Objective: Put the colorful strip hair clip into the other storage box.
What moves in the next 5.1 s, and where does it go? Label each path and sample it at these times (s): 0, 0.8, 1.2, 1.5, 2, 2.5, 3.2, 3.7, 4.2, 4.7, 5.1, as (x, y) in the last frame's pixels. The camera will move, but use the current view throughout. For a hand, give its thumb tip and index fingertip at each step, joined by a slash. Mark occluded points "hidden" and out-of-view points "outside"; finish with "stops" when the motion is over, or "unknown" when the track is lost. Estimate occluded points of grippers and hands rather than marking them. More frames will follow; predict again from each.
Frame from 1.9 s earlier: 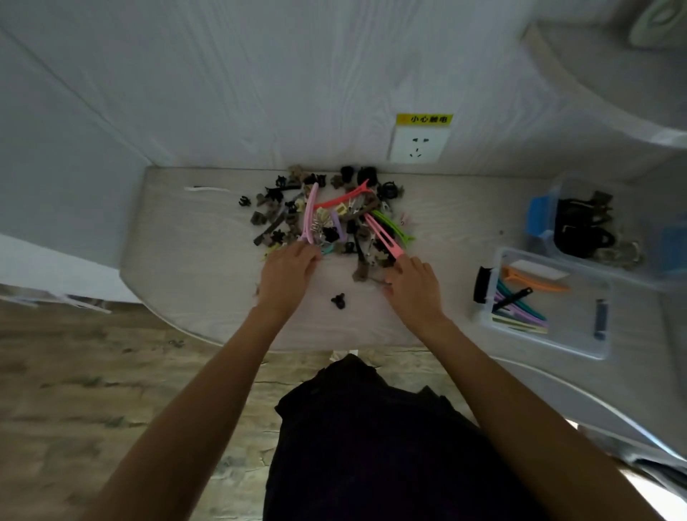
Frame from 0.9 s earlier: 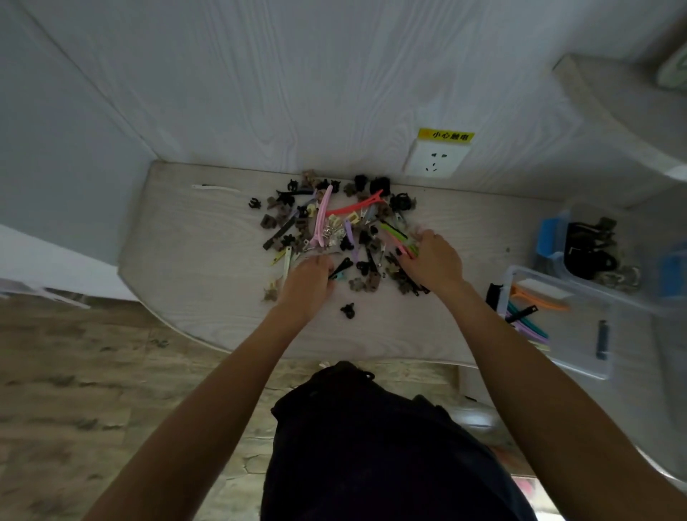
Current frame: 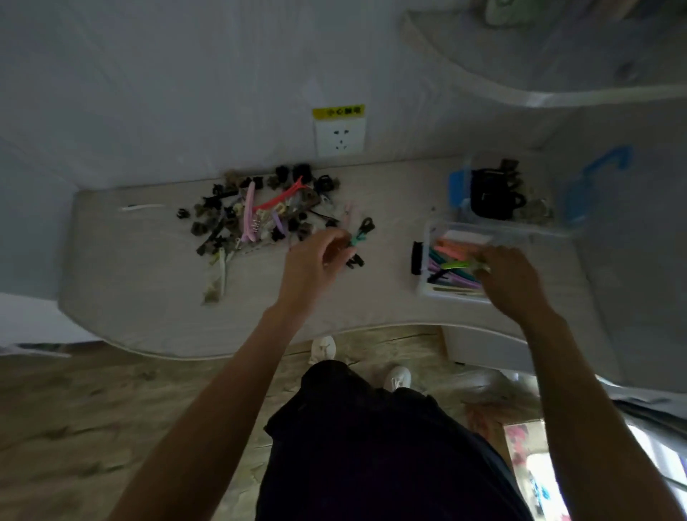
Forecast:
lime green long hair clip: (458, 264) (459, 254) (466, 250) stops
coral pink long hair clip: (453, 251) (470, 276) (479, 288) stops
teal hair clip: (359, 236) (452, 281) stops
bunch of black slim hair clips: hidden hidden (341, 251) (341, 251) (355, 246) (358, 243) (362, 228) (350, 215) (355, 205) (400, 213) (484, 262)
dark slim hair clip: hidden hidden hidden hidden hidden hidden (314, 235) (280, 231) (280, 230) (275, 233) (430, 231)
left hand: (352, 247)/(346, 237) (429, 250)/(431, 244) (310, 268)/(302, 249) (289, 271)/(289, 262) (313, 251)/(298, 234) (288, 240)/(286, 240) (305, 238)/(298, 241) (285, 243)/(263, 234) (279, 233)/(268, 225) (283, 228)/(270, 208) (429, 235)/(416, 239)
right hand: (478, 270)/(478, 257) (486, 275)/(472, 268) (352, 261)/(344, 241) (351, 262)/(357, 249) (372, 256)/(374, 246) (370, 238)/(370, 237) (363, 235)/(372, 243) (343, 225)/(365, 219) (352, 211)/(359, 221) (396, 220)/(403, 227) (494, 268)/(498, 260)

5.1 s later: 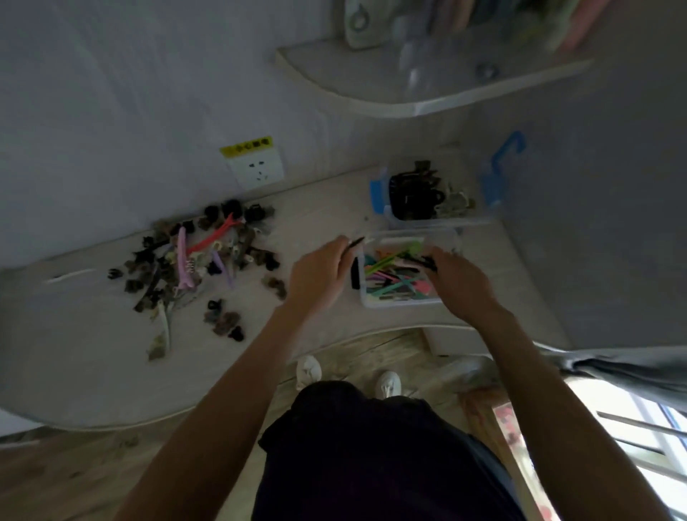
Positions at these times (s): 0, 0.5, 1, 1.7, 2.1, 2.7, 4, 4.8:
bunch of dark and silver slim hair clips: hidden hidden hidden (254, 236) (263, 238) (269, 217) (291, 224) (218, 216)
left hand: (352, 248)/(343, 254) (403, 284)/(401, 257) (249, 285)/(256, 275) (223, 278)/(215, 254) (223, 262)/(214, 249) (213, 278)/(213, 267) (246, 265)/(230, 264) (182, 281)/(181, 295)
right hand: (424, 266)/(428, 257) (457, 289)/(453, 272) (319, 269)/(307, 262) (268, 245)/(272, 239) (272, 231)/(274, 229) (272, 222)/(277, 216) (280, 230)/(297, 230) (215, 225)/(226, 217)

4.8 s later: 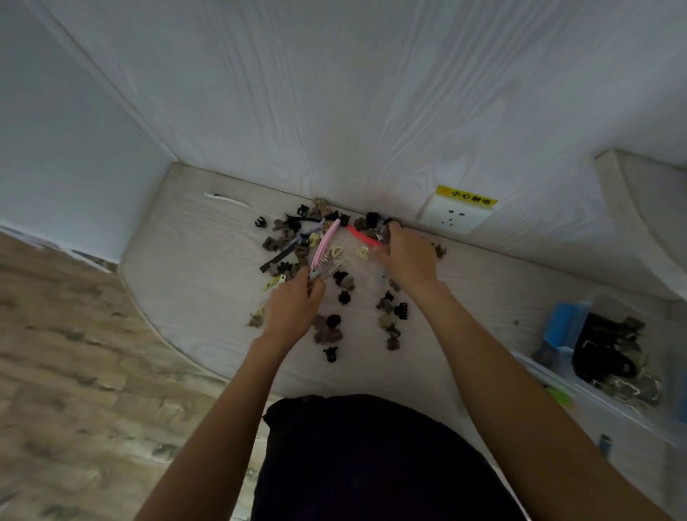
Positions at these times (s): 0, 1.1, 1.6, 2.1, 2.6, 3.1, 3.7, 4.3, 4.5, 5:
light pink long hair clip: (324, 244) (319, 246) (381, 288) (521, 396) (565, 443) (557, 449) (547, 457) hidden hidden hidden
red long hair clip: (364, 237) (393, 244) (489, 333) (504, 390) (538, 420) stops
bunch of dark and silver slim hair clips: (384, 233) (398, 249) (511, 345) (544, 414) hidden hidden hidden hidden hidden hidden
left hand: (321, 277)/(311, 288) (314, 244)/(305, 254) (375, 285)/(367, 294) (507, 394)/(486, 386) (535, 445)/(552, 405) (504, 418)/(506, 383) (312, 328)/(304, 310) (275, 292)/(270, 299) (275, 294)/(274, 289) (278, 281)/(273, 286)
right hand: (376, 241)/(390, 238) (388, 260)/(396, 269) (472, 339)/(478, 347) (526, 431)/(541, 398) (612, 478)/(593, 450) (519, 426)/(504, 409) (397, 356)/(383, 344) (324, 295)/(321, 282) (345, 292)/(334, 287) (337, 265)/(335, 266)

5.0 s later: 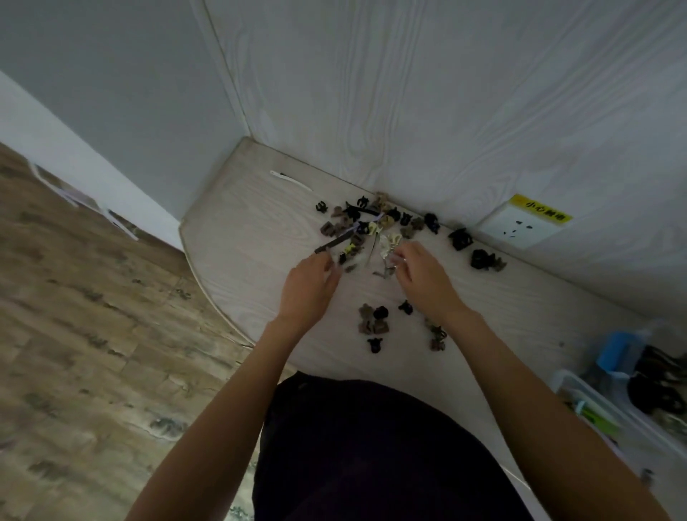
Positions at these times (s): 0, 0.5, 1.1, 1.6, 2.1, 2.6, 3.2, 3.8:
cream long hair clip: hidden (332, 253) (322, 228) (341, 240) (334, 246) (316, 234) (293, 171) (350, 216)
white slim hair clip: (290, 179) (290, 179) (290, 179) (290, 179) (290, 179) (290, 179) (294, 166) (348, 207)
lilac slim hair clip: hidden hidden (414, 225) (362, 210) (380, 211) (352, 209) (361, 220) (439, 248)
left hand: (336, 264)/(329, 269) (329, 269)/(315, 257) (314, 235)/(308, 238) (335, 239)/(325, 232) (330, 245)/(323, 235) (298, 245)/(299, 240) (297, 186)/(284, 168) (346, 222)/(334, 217)
right hand: (397, 258)/(393, 258) (393, 276)/(385, 266) (417, 232)/(419, 230) (378, 213)/(377, 221) (390, 216)/(395, 217) (364, 205)/(365, 209) (370, 223)/(370, 224) (431, 256)/(431, 266)

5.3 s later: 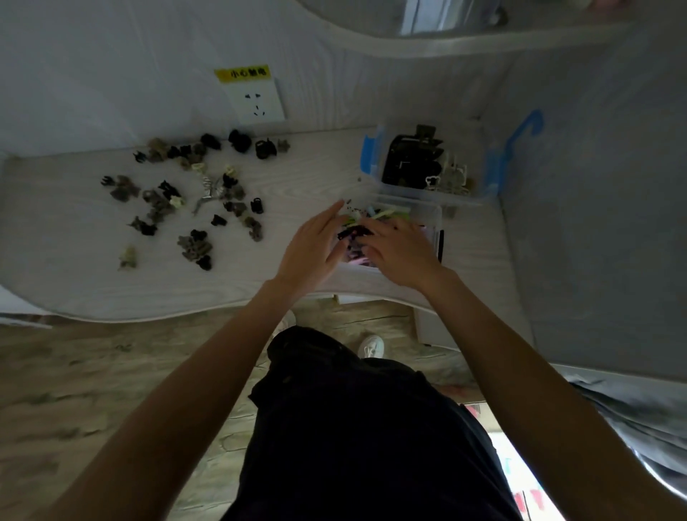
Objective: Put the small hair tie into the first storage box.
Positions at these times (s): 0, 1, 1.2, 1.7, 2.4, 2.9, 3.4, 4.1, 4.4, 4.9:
bunch of small brown and black claw clips: hidden hidden (202, 227) (202, 227) (204, 230) (207, 235) (213, 222) (334, 164) (415, 161) hidden
left hand: (347, 240)/(348, 217) (214, 234)/(172, 199) (149, 206)/(128, 188) (146, 159)/(140, 143) (195, 253)/(164, 203) (202, 242)/(187, 222) (207, 231)/(199, 218) (325, 169)/(323, 148) (400, 158)/(407, 140) (301, 170)/(310, 160)
right hand: (365, 243)/(356, 236) (194, 205)/(204, 183) (242, 152)/(251, 139) (197, 155)/(200, 143) (203, 245)/(204, 194) (217, 241)/(207, 213) (210, 233)/(216, 211) (332, 177)/(342, 154) (415, 176)/(424, 149) (341, 168)/(335, 158)

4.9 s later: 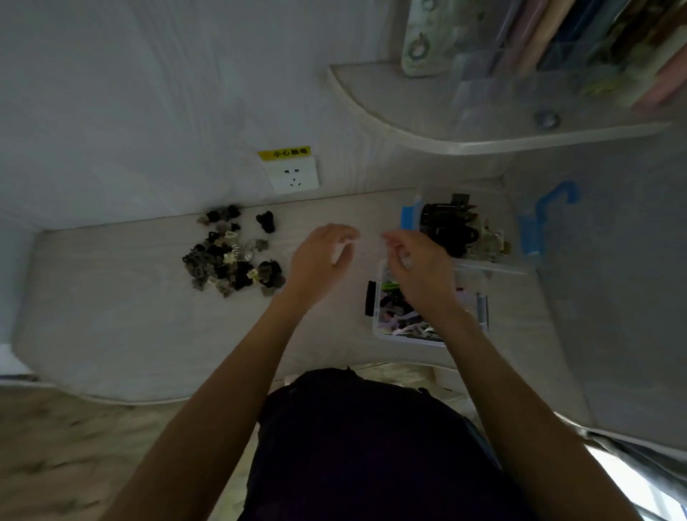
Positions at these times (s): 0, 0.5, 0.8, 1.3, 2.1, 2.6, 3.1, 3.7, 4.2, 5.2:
bunch of small black and cream claw clips: (255, 275) (253, 276) (262, 275) (276, 275) (446, 222) (453, 233) stops
bunch of small taupe and black claw clips: (201, 264) (201, 264) (201, 264) (201, 264) (201, 264) (201, 264) (201, 264) (228, 264) (244, 271) (314, 252)
left hand: (348, 245)/(357, 234) (249, 304)/(223, 272) (258, 287)/(252, 250) (265, 287)/(262, 266) (439, 230)/(435, 210) (436, 235)/(451, 225) (251, 259)/(246, 239) (238, 279)/(214, 250) (240, 285)/(225, 255) (306, 268)/(311, 243)
right hand: (392, 245)/(384, 234) (264, 299)/(260, 250) (254, 289)/(266, 259) (264, 288)/(271, 266) (439, 230)/(451, 209) (479, 225)/(486, 203) (312, 264)/(306, 233) (257, 268)/(265, 229) (248, 281)/(248, 252) (316, 259)/(320, 234)

